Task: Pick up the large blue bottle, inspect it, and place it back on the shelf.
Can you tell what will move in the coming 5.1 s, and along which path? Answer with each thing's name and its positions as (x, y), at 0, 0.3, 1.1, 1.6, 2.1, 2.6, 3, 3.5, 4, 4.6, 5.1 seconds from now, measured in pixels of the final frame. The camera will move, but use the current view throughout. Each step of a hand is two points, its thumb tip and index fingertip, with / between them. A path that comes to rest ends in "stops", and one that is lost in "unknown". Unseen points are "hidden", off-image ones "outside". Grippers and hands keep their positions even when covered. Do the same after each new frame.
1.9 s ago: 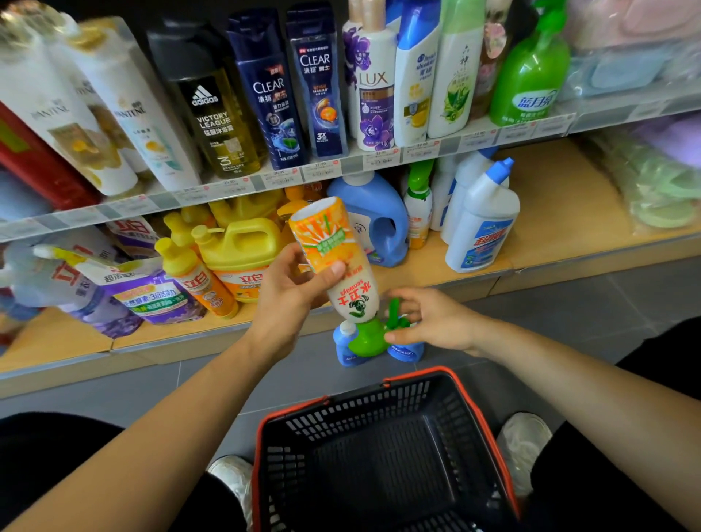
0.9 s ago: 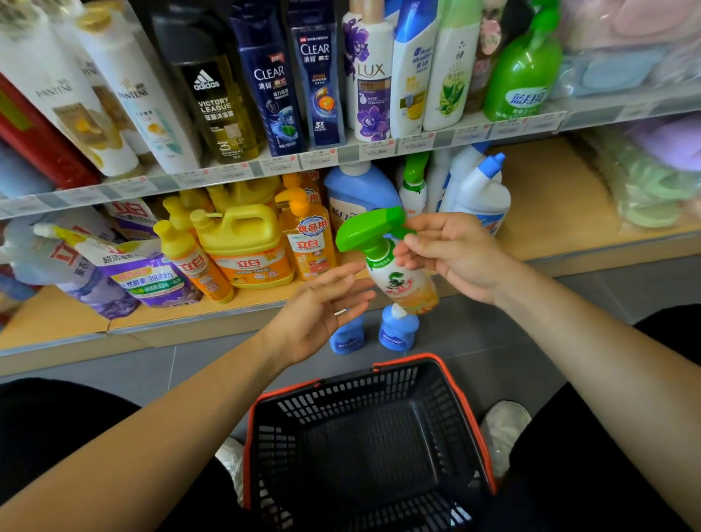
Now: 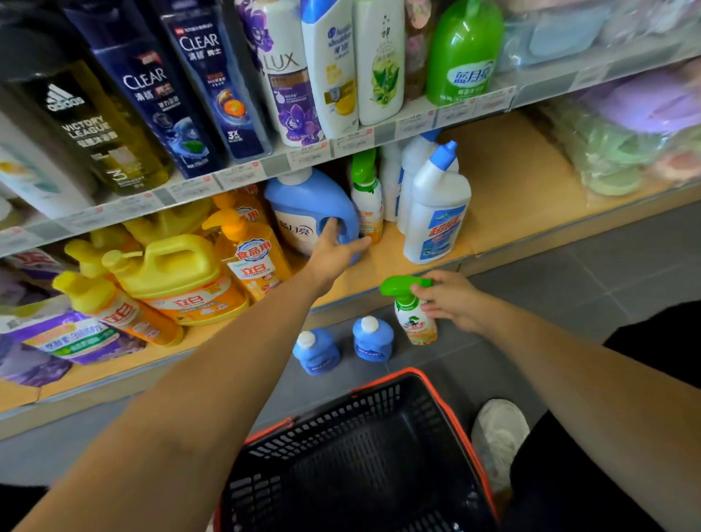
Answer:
white spray bottle with green trigger: (414, 315) (407, 326) (414, 361) stops
large blue detergent bottle: (313, 213) (316, 219) (321, 233) (326, 256) (336, 301) (344, 305) (315, 311) (287, 326) (282, 335) (314, 321) (291, 320)
left hand: (368, 240)/(348, 219) (356, 251)/(344, 243) (304, 287)/(310, 265) (253, 277)/(239, 239) (283, 285)/(269, 235) (286, 293)/(281, 254) (274, 254)/(268, 211) (259, 245)/(223, 217) (265, 246)/(243, 214) (249, 256)/(216, 229) (310, 336)/(298, 328)
right hand: (410, 288)/(412, 285) (417, 306)/(417, 304) (323, 261)/(332, 251) (327, 261)/(339, 242) (345, 302)/(377, 281) (335, 309)/(383, 282) (325, 309)/(374, 289) (286, 328)/(317, 308) (309, 323)/(352, 298) (313, 295)/(350, 311) (307, 298)/(287, 299)

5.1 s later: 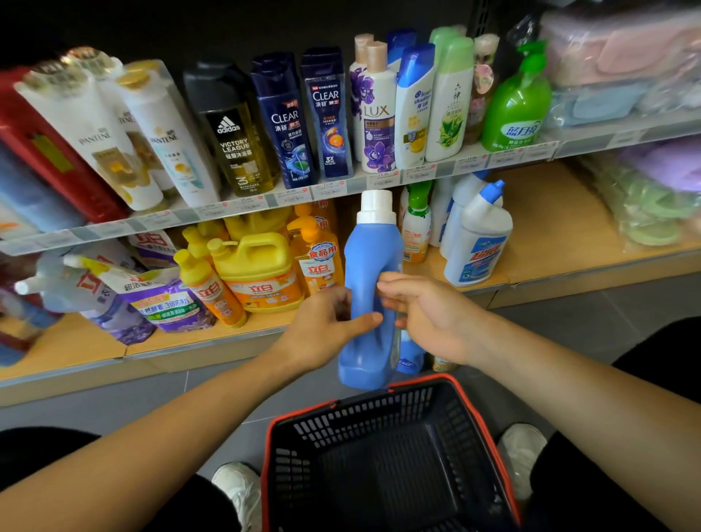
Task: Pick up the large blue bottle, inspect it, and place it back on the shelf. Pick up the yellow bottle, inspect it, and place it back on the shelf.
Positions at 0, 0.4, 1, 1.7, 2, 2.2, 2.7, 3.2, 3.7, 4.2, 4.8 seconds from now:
large blue detergent bottle: (370, 294) (333, 343) (286, 347) (293, 360) (294, 348) (307, 352) (334, 358) (369, 340) (432, 308) (414, 251) (379, 245)
left hand: (375, 315)/(362, 311) (331, 293)/(338, 302) (271, 257)/(231, 279) (293, 278)/(283, 292) (296, 278)/(291, 287) (303, 284)/(299, 286) (338, 310)/(333, 304) (373, 340)/(374, 325) (344, 265)/(342, 256) (375, 237)/(354, 210) (347, 247)/(347, 214)
right hand: (377, 284)/(360, 284) (357, 308)/(341, 290) (360, 342)/(358, 331) (410, 266)/(363, 332) (422, 256)/(372, 290) (402, 302)/(396, 291) (403, 269)/(409, 303) (374, 284)/(367, 300) (422, 266)/(424, 282) (427, 262)/(441, 258) (394, 265)/(400, 246)

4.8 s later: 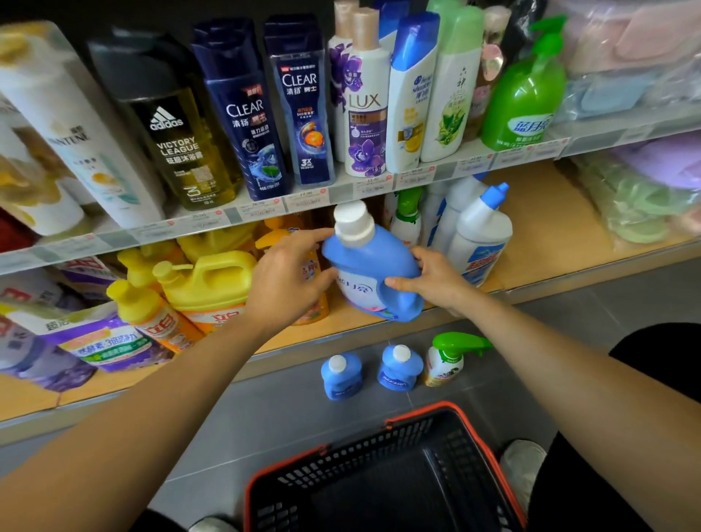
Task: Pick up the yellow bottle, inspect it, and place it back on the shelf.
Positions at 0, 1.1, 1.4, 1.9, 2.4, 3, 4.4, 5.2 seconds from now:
large blue detergent bottle: (373, 269) (359, 259) stops
yellow dish soap pump bottle: (305, 280) (308, 317) (349, 346) (383, 332) (396, 375) (397, 359) (392, 396) (413, 334)
left hand: (333, 268)/(331, 228) (315, 276)/(308, 264) (320, 280)/(317, 264) (348, 316)/(322, 285) (345, 342)/(355, 320) (351, 329)/(350, 293) (300, 269)/(305, 231) (386, 390)/(369, 328)
right hand: (386, 283)/(391, 260) (335, 335)/(344, 273) (330, 346)/(342, 277) (365, 349)/(376, 269) (379, 367)/(358, 292) (373, 359)/(361, 280) (387, 318)/(363, 277) (418, 280)/(412, 243)

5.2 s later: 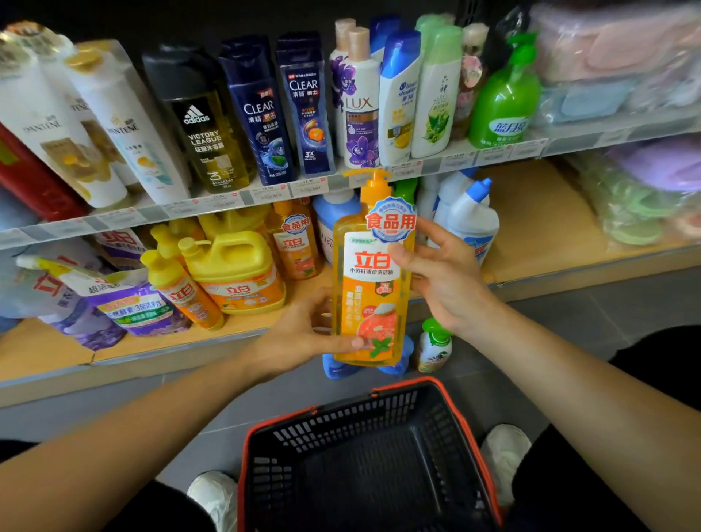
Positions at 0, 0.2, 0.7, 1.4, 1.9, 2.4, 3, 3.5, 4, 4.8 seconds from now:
yellow dish soap pump bottle: (371, 277) (380, 269) (366, 262) (362, 300) (362, 286) (353, 292) (357, 312) (351, 291) (327, 291) (227, 323)
left hand: (362, 341)/(355, 295) (375, 345)/(356, 294) (344, 299)/(329, 247) (360, 305)/(352, 246) (338, 279)/(336, 267) (324, 265)/(329, 237) (327, 274)/(333, 255) (335, 353)/(323, 317) (309, 368)/(309, 354) (242, 287)/(235, 272)
right hand: (391, 249)/(393, 222) (412, 235)/(402, 220) (414, 232)/(451, 200) (369, 331)/(367, 278) (371, 313)/(377, 266) (365, 318)/(369, 265) (360, 316)/(361, 271) (355, 286)/(360, 269) (334, 278)/(335, 276) (311, 298)/(307, 307)

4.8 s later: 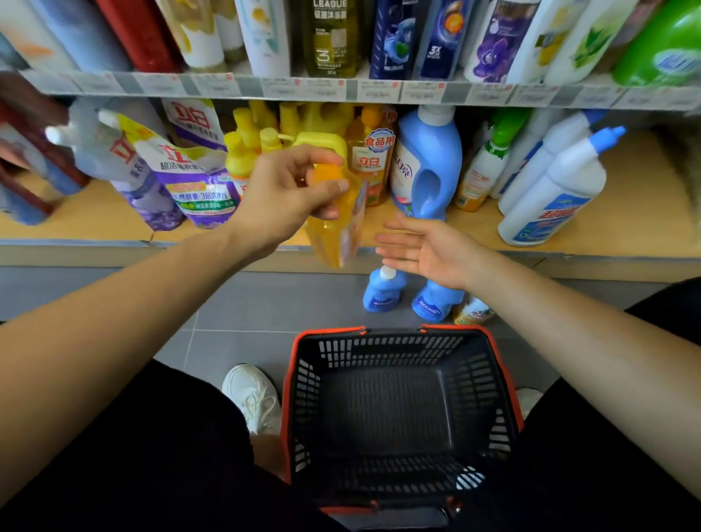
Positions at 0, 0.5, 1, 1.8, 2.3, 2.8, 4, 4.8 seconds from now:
yellow dish soap pump bottle: (335, 214) (371, 256) (385, 248) (373, 263) (441, 279) stops
white spray bottle with green trigger: (487, 163) (487, 163) (488, 164) (483, 170) (511, 200) (454, 269) (476, 270) (476, 248)
left hand: (344, 184)/(339, 167) (340, 260)/(337, 241) (346, 276)/(343, 255) (333, 281)/(337, 251) (381, 233)/(379, 225) (439, 218)/(443, 208) (451, 222)/(456, 198) (476, 283)/(463, 231)
right hand: (394, 218)/(383, 228) (462, 193)/(474, 193) (487, 142)/(507, 140) (476, 165)/(490, 152) (505, 170)/(520, 154) (467, 250)/(468, 206) (474, 237)/(473, 205) (515, 181)/(522, 157)

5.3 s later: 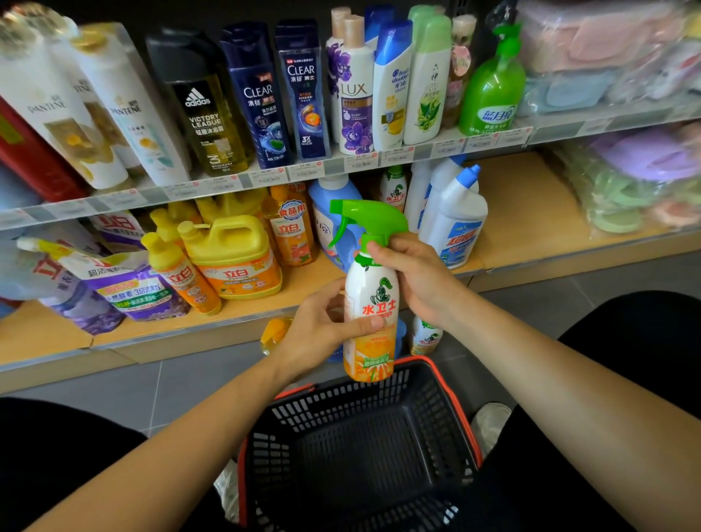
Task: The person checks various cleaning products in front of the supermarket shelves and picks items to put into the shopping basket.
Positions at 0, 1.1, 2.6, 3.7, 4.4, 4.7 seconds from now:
white spray bottle with green trigger: (370, 298) (371, 295) (338, 274) (336, 278) (319, 274) (336, 277)
left hand: (382, 320)/(370, 284) (373, 306)/(374, 289) (353, 305)/(332, 248) (349, 304)/(327, 256) (309, 252)/(314, 258) (321, 255)/(339, 272)
right hand: (365, 246)/(362, 248) (368, 234)/(350, 237) (344, 284)/(341, 230) (363, 267)/(353, 241) (379, 305)/(361, 300) (384, 319)/(377, 293)

